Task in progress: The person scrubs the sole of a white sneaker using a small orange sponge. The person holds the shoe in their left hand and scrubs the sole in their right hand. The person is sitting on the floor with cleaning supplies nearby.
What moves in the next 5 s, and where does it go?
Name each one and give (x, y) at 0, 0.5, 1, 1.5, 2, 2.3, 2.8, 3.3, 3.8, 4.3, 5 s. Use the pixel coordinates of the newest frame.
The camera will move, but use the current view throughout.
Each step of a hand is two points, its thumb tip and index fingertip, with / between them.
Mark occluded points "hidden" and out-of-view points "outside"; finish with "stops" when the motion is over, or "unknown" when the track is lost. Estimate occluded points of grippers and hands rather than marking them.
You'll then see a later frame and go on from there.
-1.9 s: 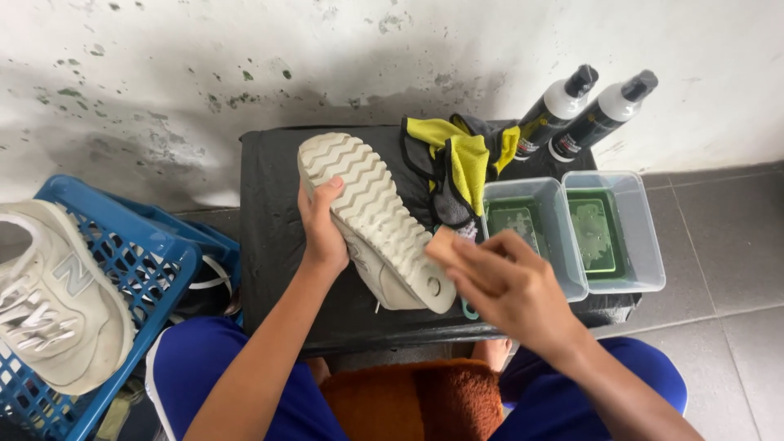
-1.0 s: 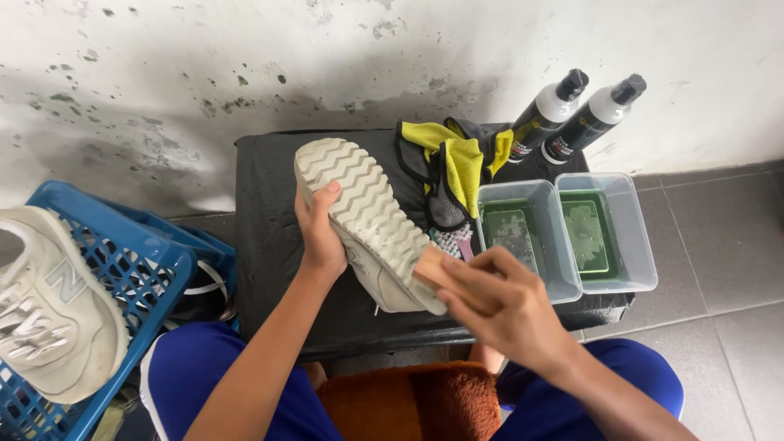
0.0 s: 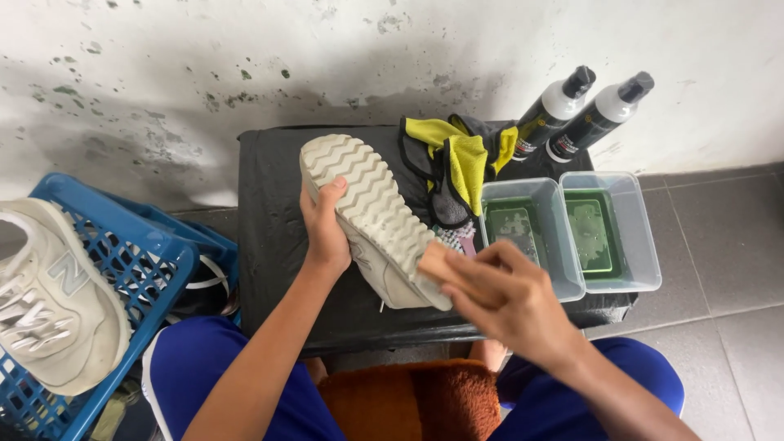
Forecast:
white sneaker: (372, 222) (375, 226) (375, 226) (379, 226) (385, 236) (393, 240) (398, 241) (399, 245) stops
small orange wooden scrub brush: (456, 274) (470, 255) (453, 280) (462, 259) (448, 261) (457, 240) (456, 231) (446, 258) (459, 232) (445, 251) (448, 240)
left hand: (337, 181)/(340, 154) (339, 183)/(339, 155) (339, 183)/(342, 155) (345, 183)/(347, 156) (350, 188)/(359, 157) (361, 196)/(361, 164) (367, 199)/(370, 166) (373, 202)/(369, 165) stops
right hand: (449, 290)/(450, 255) (457, 269)/(461, 234) (447, 296)/(449, 259) (450, 281)/(452, 244) (441, 283)/(443, 242) (446, 260)/(453, 219) (438, 257)/(446, 219) (439, 274)/(444, 232) (445, 251)/(453, 216) (439, 262)/(447, 225) (440, 250)/(447, 214)

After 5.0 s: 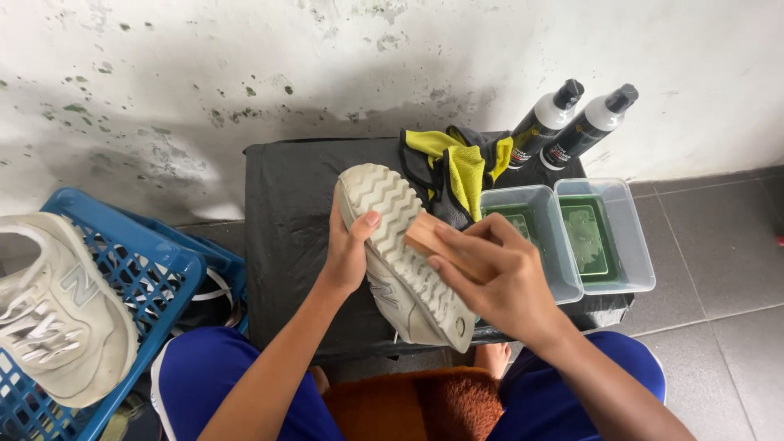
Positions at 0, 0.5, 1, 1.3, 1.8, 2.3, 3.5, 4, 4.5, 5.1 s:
small orange wooden scrub brush: (446, 247) (456, 228) (438, 254) (440, 250) (446, 243) (435, 258) (440, 258) (453, 240) (461, 227) (442, 255)
right hand: (439, 257)/(445, 222) (441, 240)/(451, 209) (429, 269)/(436, 229) (432, 265)/(437, 227) (433, 265)/(438, 226) (429, 273)/(434, 233) (435, 272)/(439, 238) (443, 253)/(448, 220) (448, 238)/(453, 207) (436, 266)/(440, 230)

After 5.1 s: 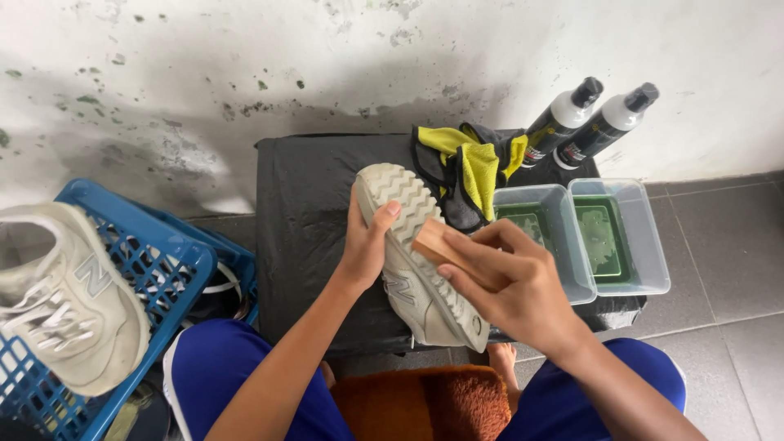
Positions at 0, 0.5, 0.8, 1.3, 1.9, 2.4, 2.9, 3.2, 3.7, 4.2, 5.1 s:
small orange wooden scrub brush: (454, 255) (462, 242) (457, 254) (469, 227) (465, 231) (453, 247) (460, 237) (457, 243) (460, 239) (457, 251) (473, 227)
left hand: (394, 204)/(389, 178) (394, 203)/(390, 180) (394, 207)/(391, 180) (400, 210)/(397, 182) (402, 207)/(396, 183) (401, 210)/(392, 181) (403, 207)/(395, 186) (403, 210)/(395, 185) (403, 209)/(395, 186) (403, 211)/(395, 185) (404, 211)/(400, 190)
right hand: (448, 266)/(453, 229) (450, 260)/(456, 224) (453, 267)/(456, 231) (460, 241)/(469, 210) (450, 251)/(459, 215) (447, 263)/(455, 228) (448, 259)/(457, 226) (447, 258)/(456, 225) (450, 257)/(460, 226) (449, 264)/(455, 230) (461, 241)/(469, 211)

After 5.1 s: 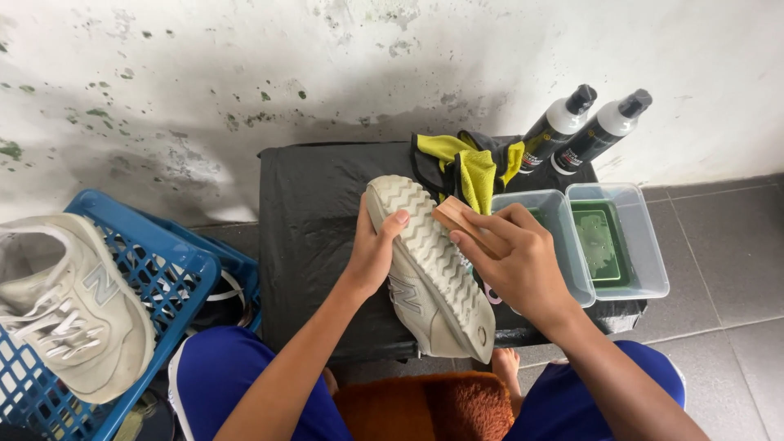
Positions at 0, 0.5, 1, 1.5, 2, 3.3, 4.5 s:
small orange wooden scrub brush: (469, 229) (465, 229) (454, 252) (464, 234) (454, 241) (456, 245) (461, 230)
right hand: (458, 242)/(465, 213) (454, 244)/(463, 217) (447, 262)/(452, 232) (451, 252)/(457, 223) (445, 260)/(453, 230) (449, 258)/(454, 226) (446, 247)/(451, 216)

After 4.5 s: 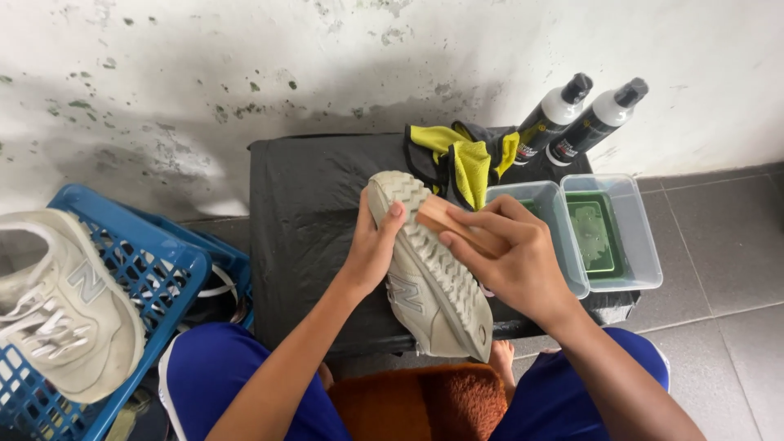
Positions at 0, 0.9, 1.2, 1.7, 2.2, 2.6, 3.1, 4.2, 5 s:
white sneaker: (425, 266) (426, 268) (428, 270) (426, 269) (430, 272) (430, 271) (430, 275) stops
small orange wooden scrub brush: (458, 228) (464, 224) (468, 223) (457, 235) (455, 249) (459, 241) (475, 227) (467, 229) (464, 230)
left hand: (396, 203)/(398, 187) (402, 210)/(400, 190) (406, 212)/(402, 190) (402, 212)/(399, 190) (406, 214)/(402, 192) (409, 214)/(404, 192) (411, 219)/(406, 194) (389, 209)/(410, 197) (396, 206)/(411, 197)
right hand: (444, 245)/(449, 214) (452, 242)/(460, 215) (453, 233)/(464, 205) (448, 253)/(458, 220) (446, 263)/(453, 231) (447, 259)/(454, 227) (462, 234)/(471, 208) (456, 247)/(463, 219) (452, 243)/(460, 214)

